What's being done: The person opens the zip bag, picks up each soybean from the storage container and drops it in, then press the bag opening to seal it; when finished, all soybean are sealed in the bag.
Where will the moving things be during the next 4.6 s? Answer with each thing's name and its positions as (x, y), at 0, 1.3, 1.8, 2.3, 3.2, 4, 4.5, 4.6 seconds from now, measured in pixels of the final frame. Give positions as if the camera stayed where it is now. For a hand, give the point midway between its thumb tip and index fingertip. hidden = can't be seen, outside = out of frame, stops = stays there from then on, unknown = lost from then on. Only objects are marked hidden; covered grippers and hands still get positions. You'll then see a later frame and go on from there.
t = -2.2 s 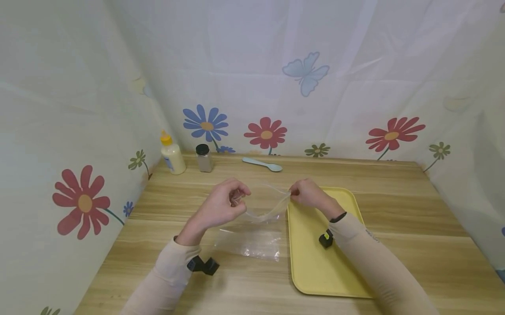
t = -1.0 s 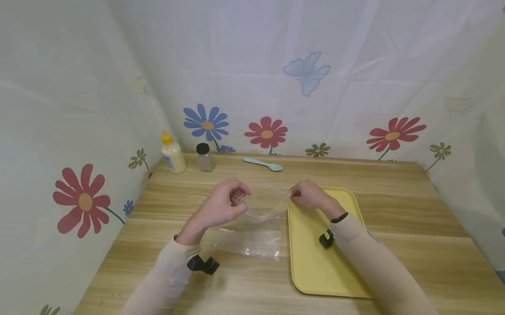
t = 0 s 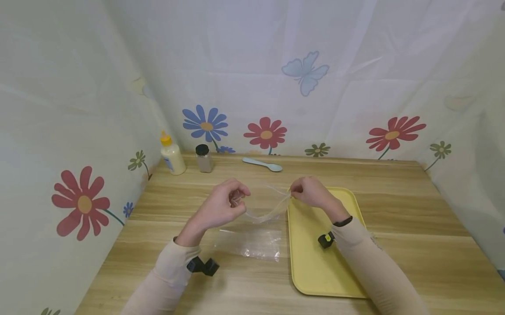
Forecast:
soybean: (291, 191) (289, 183) (282, 183) (275, 184) hidden hidden hidden hidden
right hand: (286, 193) (283, 183) (277, 184) (271, 187) (277, 182) (282, 181) stops

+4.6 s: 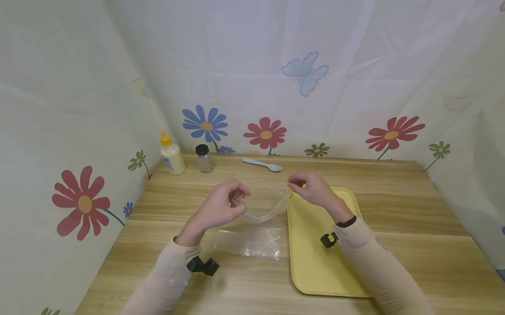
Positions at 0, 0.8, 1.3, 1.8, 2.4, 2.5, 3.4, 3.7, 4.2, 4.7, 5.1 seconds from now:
right hand: (283, 184) (284, 188) (284, 190) (284, 193) (285, 195) (285, 195) (286, 198) (286, 196) (286, 193) (287, 190) (286, 187)

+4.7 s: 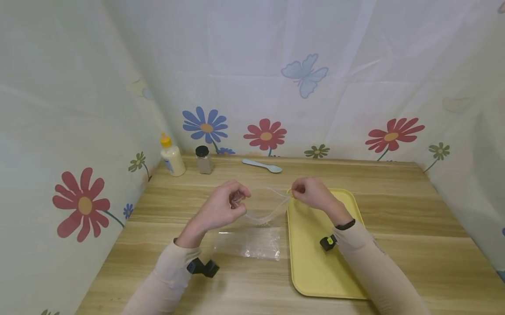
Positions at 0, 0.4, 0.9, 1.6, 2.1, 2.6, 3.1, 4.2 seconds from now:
soybean: (293, 190) (292, 186) (291, 183) (287, 183) (279, 186) hidden hidden hidden
right hand: (287, 191) (286, 189) (287, 185) (282, 185) (274, 189) (274, 188) (277, 184) (282, 183)

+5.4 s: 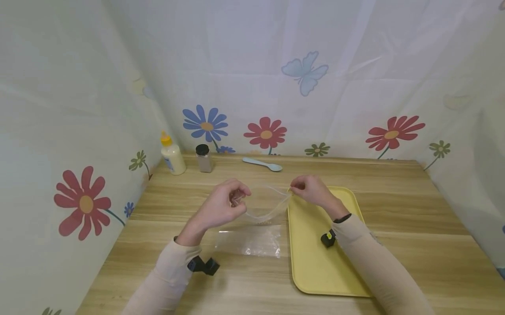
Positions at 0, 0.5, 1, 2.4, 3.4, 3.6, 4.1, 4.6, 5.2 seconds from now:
soybean: hidden hidden hidden hidden (292, 184) (291, 183) (291, 181) (292, 183) (281, 188)

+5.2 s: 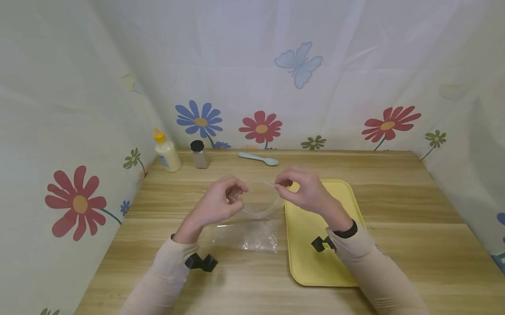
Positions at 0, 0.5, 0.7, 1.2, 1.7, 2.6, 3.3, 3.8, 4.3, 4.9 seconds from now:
right hand: (271, 186) (268, 185) (270, 185) (273, 180) (277, 175) (279, 181) (278, 183) (281, 186) stops

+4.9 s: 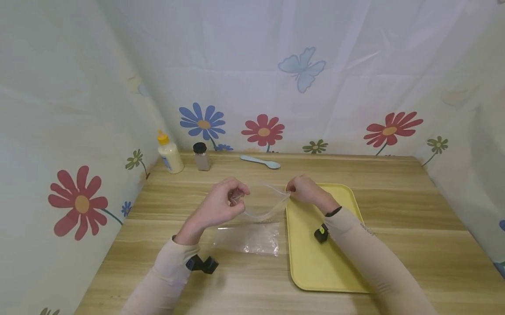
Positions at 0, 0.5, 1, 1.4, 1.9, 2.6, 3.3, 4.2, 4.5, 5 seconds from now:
soybean: hidden hidden hidden (292, 186) (293, 183) (297, 181) (282, 190) hidden hidden hidden
right hand: (283, 192) (284, 191) (284, 190) (285, 188) (288, 184) (291, 182) (277, 192) (274, 193) (281, 187) (292, 178)

